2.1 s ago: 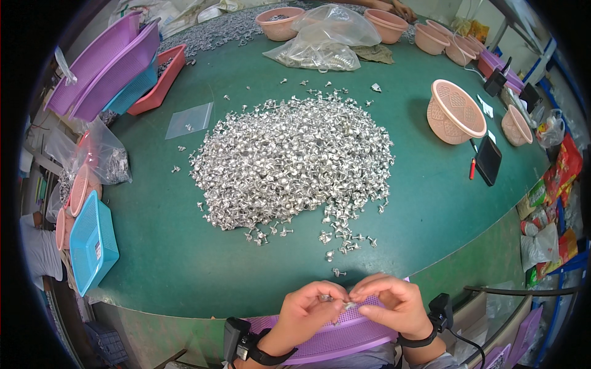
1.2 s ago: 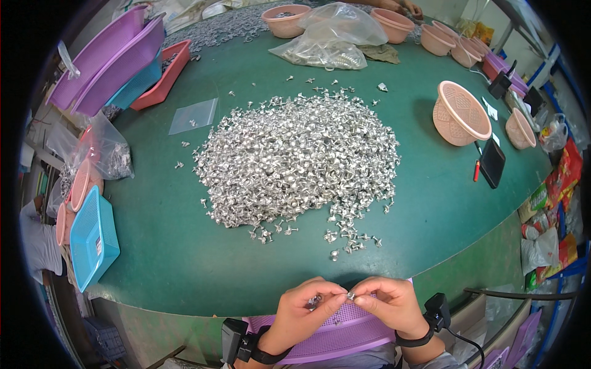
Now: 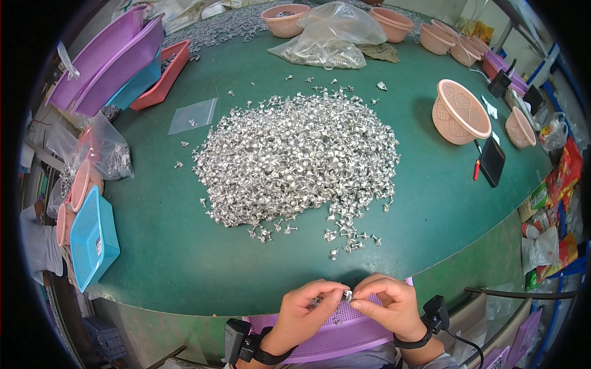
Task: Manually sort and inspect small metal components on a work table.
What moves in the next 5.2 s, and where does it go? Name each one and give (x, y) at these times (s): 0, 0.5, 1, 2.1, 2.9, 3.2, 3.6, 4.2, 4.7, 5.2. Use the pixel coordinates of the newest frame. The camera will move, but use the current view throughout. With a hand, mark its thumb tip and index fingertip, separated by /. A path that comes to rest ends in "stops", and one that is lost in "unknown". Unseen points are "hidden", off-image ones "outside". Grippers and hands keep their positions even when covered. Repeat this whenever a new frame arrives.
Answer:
small silver metal part: (347, 295) (323, 301) hidden hidden hidden hidden hidden hidden hidden hidden
small silver metal part: (333, 254) (333, 254) (342, 279) (346, 297) (348, 297) hidden hidden hidden hidden hidden
small silver metal part: (377, 240) (377, 240) (377, 240) (377, 240) (377, 240) (377, 240) (370, 250) (356, 291) hidden hidden
small silver metal part: hidden hidden hidden hidden hidden hidden hidden (359, 245) (359, 245) (353, 293)
handful of silver metal parts: (316, 302) (313, 297) (310, 293) (315, 301) (317, 303) (330, 313) (320, 293) (322, 297) (326, 307) (323, 298)
left hand: (340, 296)/(344, 288) (325, 289)/(332, 286) (332, 288)/(332, 278) (338, 300)/(340, 292) (341, 302)/(339, 294) (337, 295)/(347, 291) (342, 290)/(342, 283) (346, 296)/(347, 288) (329, 291)/(336, 291) (341, 293)/(346, 291)
right hand: (353, 305)/(356, 296) (347, 279)/(351, 267) (348, 291)/(349, 281) (356, 303)/(355, 292) (355, 306)/(361, 295) (353, 314)/(356, 307) (374, 259)/(379, 247) (357, 300)/(357, 281) (368, 251)/(370, 239) (359, 295)/(360, 287)

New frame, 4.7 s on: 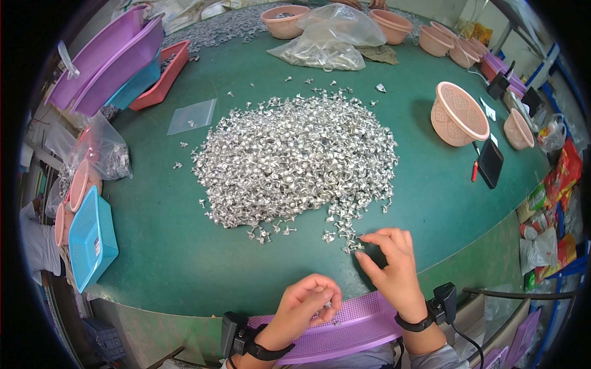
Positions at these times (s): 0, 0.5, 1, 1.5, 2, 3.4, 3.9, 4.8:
small silver metal part: (358, 246) (352, 293) (353, 298) (350, 302) hidden hidden hidden hidden
small silver metal part: hidden (346, 250) (346, 250) (346, 250) (346, 250) (365, 286) (348, 295) (337, 289)
left hand: (328, 292)/(335, 292) (340, 293)/(345, 292) (349, 305)/(345, 299) (345, 305)/(340, 299) (333, 297)/(332, 300) (315, 265)/(311, 256) (334, 298)/(340, 289) (331, 292)/(333, 281)
right hand: (367, 252)/(369, 240) (357, 296)/(359, 288) (359, 304)/(361, 288) (357, 307)/(354, 292) (359, 256)/(361, 248) (368, 293)/(361, 281) (356, 304)/(353, 290) (371, 297)/(369, 283)

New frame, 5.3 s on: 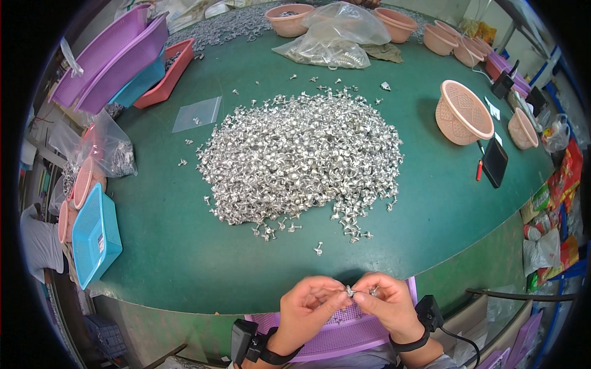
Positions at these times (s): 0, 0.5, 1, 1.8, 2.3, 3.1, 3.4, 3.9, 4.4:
small silver metal part: (318, 249) (318, 249) (318, 249) (347, 284) (354, 293) hidden hidden hidden hidden
cluster of silver metal parts: hidden hidden hidden hidden hidden (351, 218) (351, 218) (351, 217) (355, 233)
left hand: (341, 298)/(339, 282) (344, 302)/(344, 291) (349, 305)/(348, 293) (343, 290)/(343, 281) (348, 299)/(347, 283) (352, 273)/(353, 257) (355, 257)/(356, 247) (352, 265)/(354, 241) (333, 282)/(334, 269)
right hand: (358, 298)/(354, 290) (364, 294)/(357, 285) (370, 281)/(351, 282) (363, 285)/(357, 277) (363, 298)/(360, 291) (376, 284)/(370, 287) (380, 265)/(376, 263) (399, 202)/(400, 187) (360, 315)/(355, 299)

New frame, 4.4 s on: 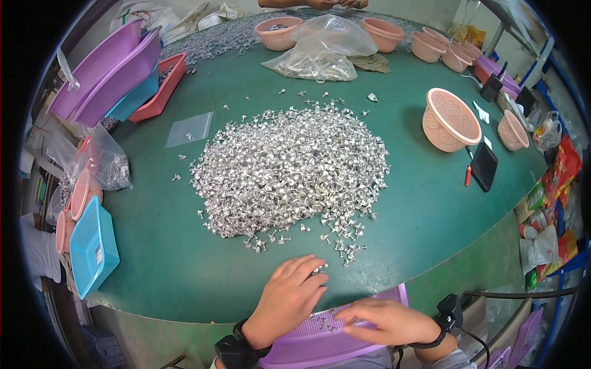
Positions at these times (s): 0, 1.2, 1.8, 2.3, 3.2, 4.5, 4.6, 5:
cluster of silver metal parts: (342, 243) (336, 233) (329, 249) (330, 253) (319, 260) stops
small silver metal part: hidden hidden hidden (356, 267) (351, 302) stops
left hand: (323, 290)/(323, 278) (336, 280)/(332, 257) (318, 299)/(318, 280) (321, 296)/(319, 274) (346, 310)/(342, 299) (338, 300)/(339, 292) (340, 303)/(342, 293) (338, 304)/(342, 297)
right hand: (350, 321)/(344, 306) (352, 218)/(353, 195) (363, 260)/(356, 247) (363, 273)/(362, 262) (355, 314)/(348, 297) (352, 310)/(352, 300) (354, 307)/(352, 300) (356, 301)/(348, 304)

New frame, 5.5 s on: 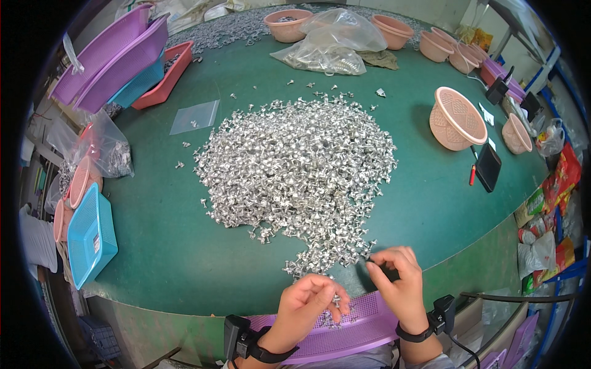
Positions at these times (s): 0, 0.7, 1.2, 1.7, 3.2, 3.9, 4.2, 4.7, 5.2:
small silver metal part: (367, 257) (359, 292) (358, 295) (350, 307) hidden hidden hidden hidden hidden
small silver metal part: hidden hidden hidden (368, 269) (356, 293) (354, 294) (346, 299) hidden hidden
small silver metal part: hidden hidden hidden hidden hidden hidden (354, 259) (356, 260) (359, 280)
left hand: (328, 289)/(336, 289) (348, 295)/(350, 295) (352, 306)/(350, 298) (343, 305)/(344, 296) (347, 299)/(347, 293) (345, 296)/(347, 288) (340, 289)/(351, 293) (343, 294)/(349, 298) (344, 290)/(350, 292)
right hand: (372, 266)/(377, 258) (361, 299)/(365, 285) (366, 302)/(368, 283) (370, 278)/(371, 267) (369, 294)/(363, 285) (362, 305)/(361, 293) (357, 308)/(359, 295) (364, 267)/(368, 260) (364, 284)/(370, 276)

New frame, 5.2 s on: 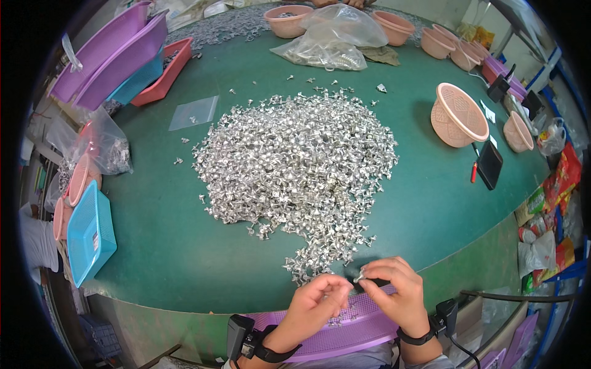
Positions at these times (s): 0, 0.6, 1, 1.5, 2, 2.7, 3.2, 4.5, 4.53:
small silver metal part: (359, 277) (357, 286) (356, 289) (358, 290) (336, 308) hidden hidden hidden hidden
small silver metal part: hidden hidden hidden hidden (347, 262) (354, 284) (356, 289) (350, 296) (350, 297)
left hand: (344, 287)/(350, 289) (348, 293)/(352, 292) (343, 292)/(352, 298) (345, 296)/(353, 298) (336, 286)/(348, 297) (348, 294)/(351, 288) (343, 295)/(351, 292) (336, 288)/(349, 307) (336, 287)/(349, 306)
right hand: (365, 281)/(370, 273) (361, 294)/(367, 284) (361, 298)/(361, 280) (361, 298)/(362, 284) (351, 312)/(352, 300) (356, 292)/(362, 284) (364, 295)/(366, 279) (362, 302)/(359, 290) (360, 304)/(358, 292)

